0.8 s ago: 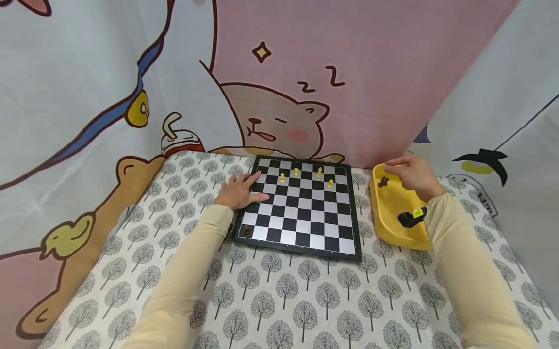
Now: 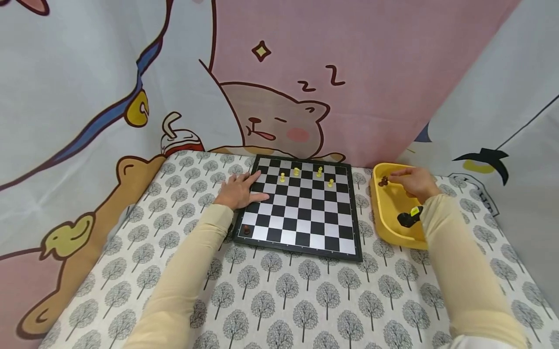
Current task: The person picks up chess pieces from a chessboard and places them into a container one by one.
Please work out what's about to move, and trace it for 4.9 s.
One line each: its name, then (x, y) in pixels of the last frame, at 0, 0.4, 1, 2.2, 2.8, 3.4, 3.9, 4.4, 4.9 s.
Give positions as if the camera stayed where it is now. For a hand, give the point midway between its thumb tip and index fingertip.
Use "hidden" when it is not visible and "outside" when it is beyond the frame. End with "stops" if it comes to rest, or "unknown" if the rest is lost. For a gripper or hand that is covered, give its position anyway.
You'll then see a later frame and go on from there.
right hand: (396, 177) (396, 178) (399, 176) (352, 176) (323, 188) (297, 201) (274, 214) (256, 225) (250, 231)

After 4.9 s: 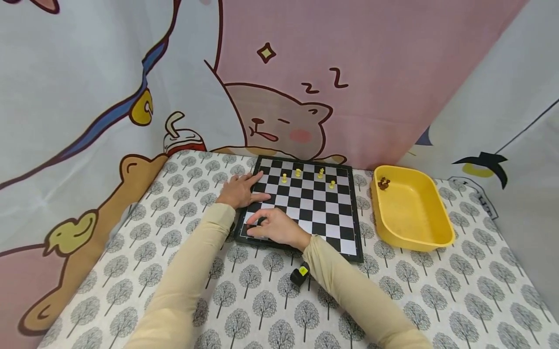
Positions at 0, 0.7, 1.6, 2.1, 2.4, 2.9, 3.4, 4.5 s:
dark brown chess piece: (248, 228) (247, 229) (251, 226) (266, 213) (277, 206) (307, 191) (329, 185) (379, 170)
right hand: (252, 230) (251, 231) (255, 229) (272, 214) (283, 206) (312, 192) (334, 185) (387, 171)

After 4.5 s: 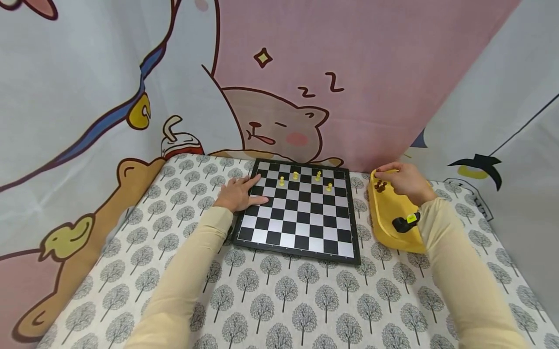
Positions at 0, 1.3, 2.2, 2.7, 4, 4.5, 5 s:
dark brown chess piece: (376, 173) (381, 185) (379, 198) stops
right hand: (383, 173) (390, 184) (392, 172) (375, 168) (336, 174) (333, 182) (333, 186)

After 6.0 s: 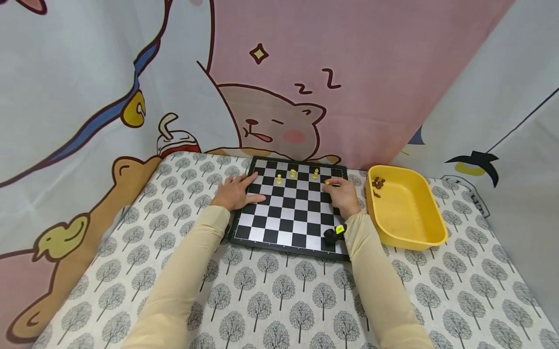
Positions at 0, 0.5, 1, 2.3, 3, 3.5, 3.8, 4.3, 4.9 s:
cream chess pawn: (328, 182) (327, 182) (328, 179) (371, 163) (382, 172) (381, 181) (381, 181) hidden hidden
right hand: (330, 184) (329, 184) (333, 181) (374, 167) (388, 174) (389, 182) (388, 183) (388, 177) (368, 163)

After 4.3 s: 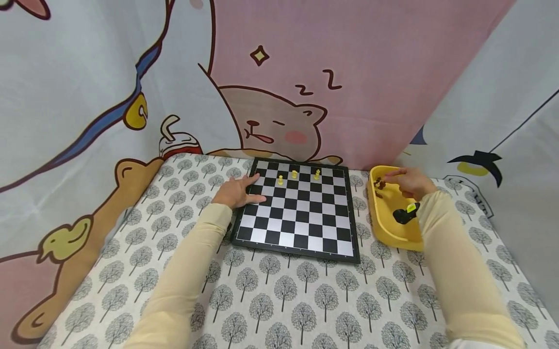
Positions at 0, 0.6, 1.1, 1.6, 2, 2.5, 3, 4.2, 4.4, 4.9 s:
right hand: (390, 177) (370, 163) (354, 160) (338, 162) (332, 166) (323, 169) (323, 172) stops

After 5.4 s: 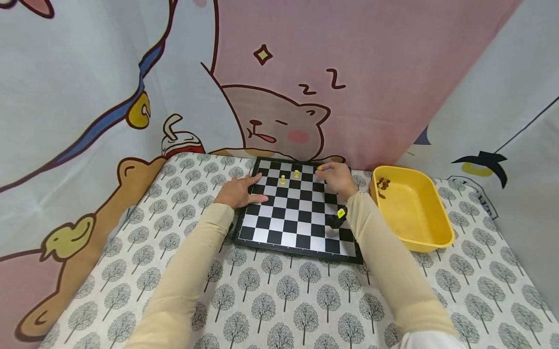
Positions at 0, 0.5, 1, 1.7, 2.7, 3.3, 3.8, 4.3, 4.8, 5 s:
tall cream chess piece: (320, 169) (328, 164) (339, 161) (358, 156) (386, 159) (395, 169) (393, 177) (388, 183) (386, 191) (386, 191)
right hand: (324, 170) (331, 167) (343, 164) (360, 161) (388, 162) (397, 172) (396, 180) stops

